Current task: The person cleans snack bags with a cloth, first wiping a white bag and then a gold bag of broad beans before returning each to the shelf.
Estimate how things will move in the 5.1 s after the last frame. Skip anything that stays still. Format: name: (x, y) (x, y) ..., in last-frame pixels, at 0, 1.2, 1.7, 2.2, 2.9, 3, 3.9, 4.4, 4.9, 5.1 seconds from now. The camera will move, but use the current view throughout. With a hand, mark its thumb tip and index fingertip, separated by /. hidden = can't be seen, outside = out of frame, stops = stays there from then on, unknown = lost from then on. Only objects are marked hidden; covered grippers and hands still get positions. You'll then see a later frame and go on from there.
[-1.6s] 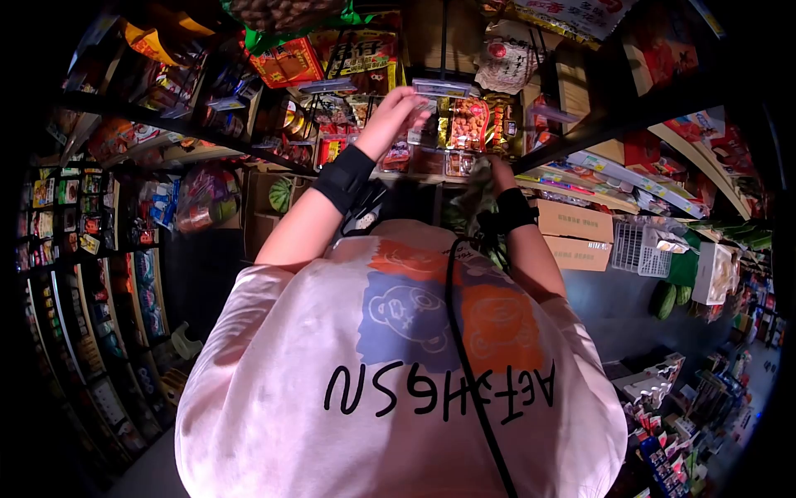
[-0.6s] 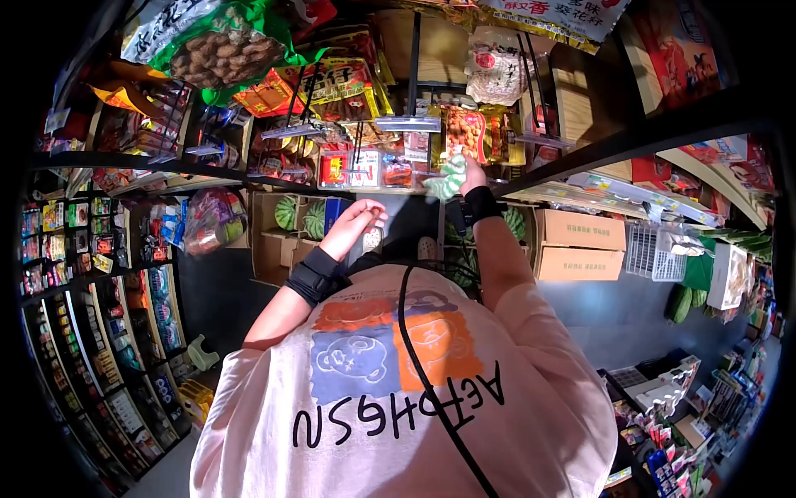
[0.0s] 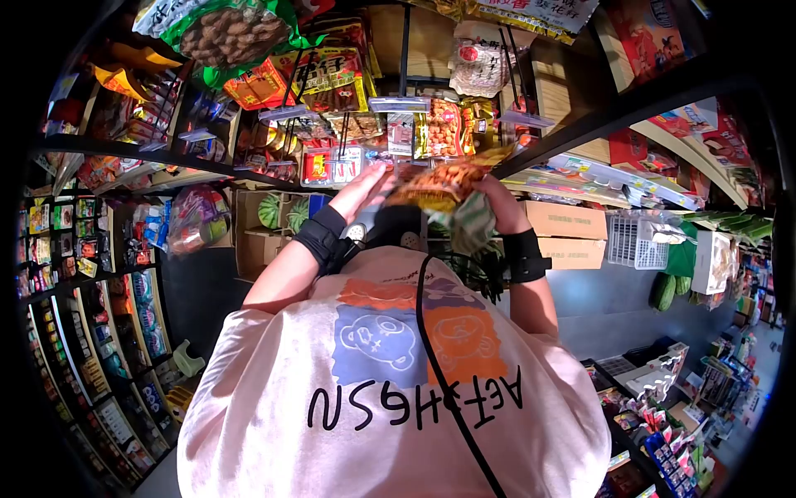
green and white striped cloth: (470, 222) (539, 197) (438, 260) (434, 266) (428, 278) (392, 263) (529, 130) (443, 252) (517, 203) (462, 222)
gold bag of broad beans: (438, 184) (490, 85) (423, 104) (475, 180) (447, 127) (423, 107) (465, 141) (474, 86) (495, 47) (453, 31)
left hand: (381, 167)/(391, 170) (434, 184)/(464, 161) (291, 134)/(362, 94) (402, 135)/(418, 130) (338, 97)/(368, 94) (310, 89)/(341, 84) (415, 172)/(424, 160) (375, 51)/(386, 7) unknown
right hand: (475, 182)/(459, 170) (437, 219)/(406, 164) (513, 194)/(495, 161) (591, 165)/(557, 136) (496, 192)/(447, 177) (471, 200)/(433, 189) (517, 155)/(521, 97) (502, 185)/(506, 131) (524, 148)/(544, 90) (500, 137)/(519, 66)

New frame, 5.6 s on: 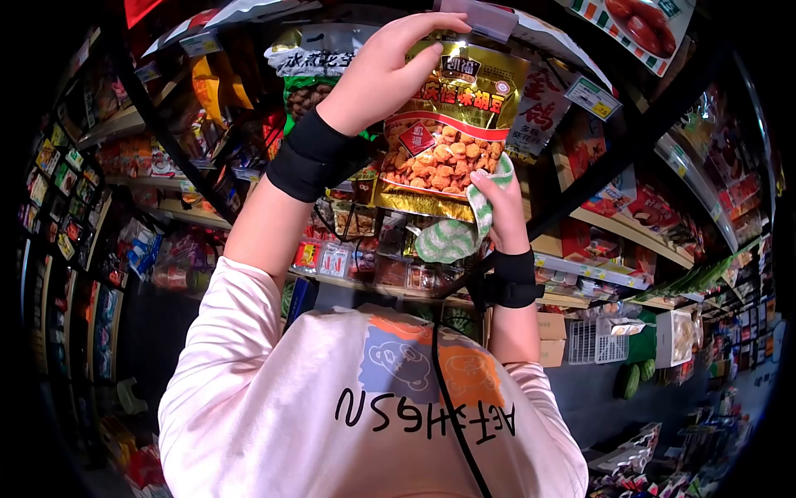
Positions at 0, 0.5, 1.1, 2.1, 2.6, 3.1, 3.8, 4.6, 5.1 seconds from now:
green and white striped cloth: (460, 229) (439, 183) (480, 194) (415, 272) (417, 256) (424, 240) (430, 233) (444, 274) (524, 335)
gold bag of broad beans: (450, 131) (466, 100) (466, 101) (445, 111) stops
gold bag of broad beans: hidden (428, 236) (428, 236) (428, 236) (428, 236) (427, 217) (427, 212) (416, 257) (506, 304)
gold bag of broad beans: hidden hidden hidden hidden hidden hidden hidden (446, 208) (467, 259)
price tag holder: (478, 17) (469, 43) stops
left hand: (441, 50)/(465, 28) (444, 104)/(469, 83) (447, 106)/(458, 83) (352, 248)/(360, 247) (342, 255)/(352, 254) (350, 264)/(360, 262) (353, 268)/(363, 268) (371, 252)/(373, 244) (446, 276)/(451, 270)
right hand: (475, 174)/(481, 149) (464, 125)/(463, 121) (522, 177)/(507, 163) (430, 253)/(422, 253) (437, 241)/(426, 241) (442, 228)/(434, 226) (445, 221)/(436, 217) (445, 255)/(432, 255) (530, 317)/(525, 310)

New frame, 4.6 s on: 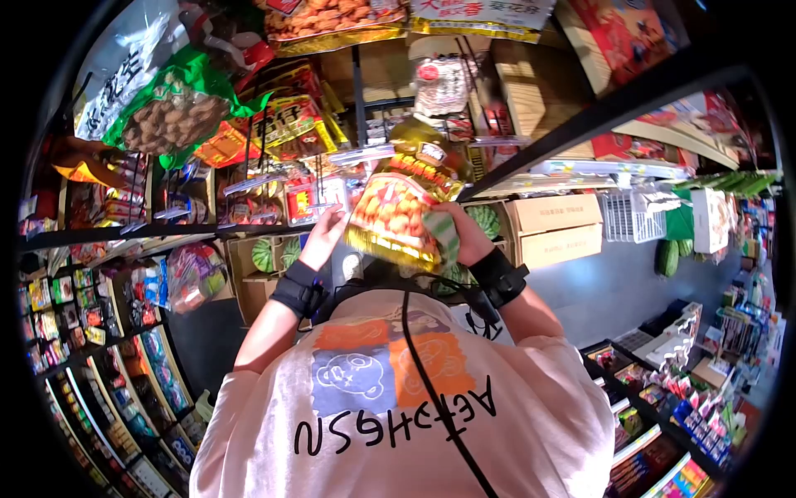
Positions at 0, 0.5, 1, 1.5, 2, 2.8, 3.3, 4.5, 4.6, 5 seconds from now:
green and white striped cloth: (442, 234) (560, 297) (611, 196) (601, 142) (616, 271) (604, 318) hidden (387, 344) (386, 326) (426, 280)
gold bag of broad beans: (404, 205) (532, 243) (580, 169) (564, 136) stops
gold bag of broad beans: (420, 139) (467, 211) (446, 235) (413, 227) (518, 224) (538, 240) (529, 249) (326, 204) (344, 191) (384, 138)
left hand: (345, 223)/(346, 208) (444, 246)/(450, 232) (399, 273)/(400, 254) (374, 281)/(374, 264) (474, 293)/(480, 245) (499, 330)/(516, 289) (452, 330)/(463, 275) (233, 332)/(234, 278) (214, 325)/(213, 257) unknown
right hand: (437, 207)/(419, 212) (566, 274)/(559, 261) (621, 170)/(613, 169) (613, 127)/(617, 129) (609, 293)/(639, 262) (550, 333)/(586, 282) (531, 280)/(512, 253) (373, 348)/(409, 265) (403, 310)/(403, 236) (387, 261)/(418, 200)

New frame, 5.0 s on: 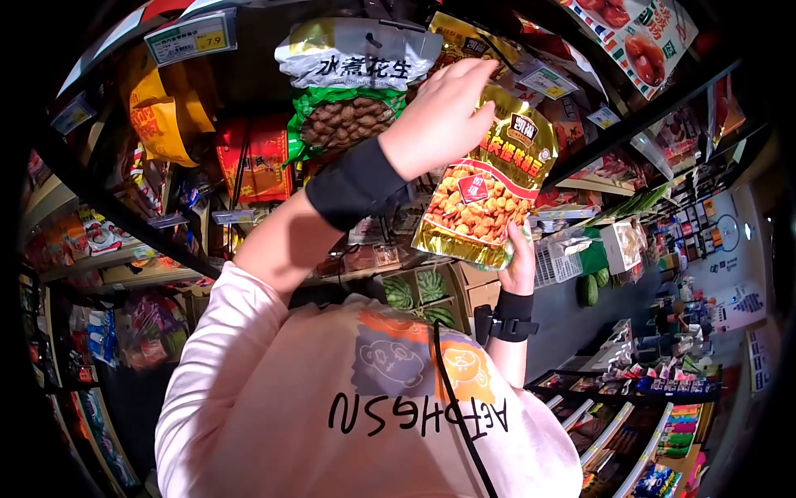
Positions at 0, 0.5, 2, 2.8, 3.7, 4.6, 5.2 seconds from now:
green and white striped cloth: (522, 234) (455, 248) (457, 176) (498, 254) (551, 304) (540, 251) hidden
gold bag of broad beans: (514, 197) (514, 197) (514, 197) (514, 197) (558, 245) (526, 218) (541, 223)
gold bag of broad beans: (488, 181) (504, 148) (471, 70) (447, 92) stops
price tag holder: (546, 81) (562, 82) (551, 81) hidden hidden hidden hidden
left hand: (491, 106)/(494, 64) (521, 130)/(550, 88) (457, 127)/(469, 100) (467, 230)/(475, 222) (541, 250)/(540, 253) (508, 274)/(509, 266) (528, 248)/(537, 227)
right hand: (511, 225)/(510, 205) (516, 199)/(514, 180) (503, 139)/(488, 128) (524, 215)/(512, 218) (570, 284)/(564, 272) (512, 274)/(529, 237) (526, 254)/(513, 245)

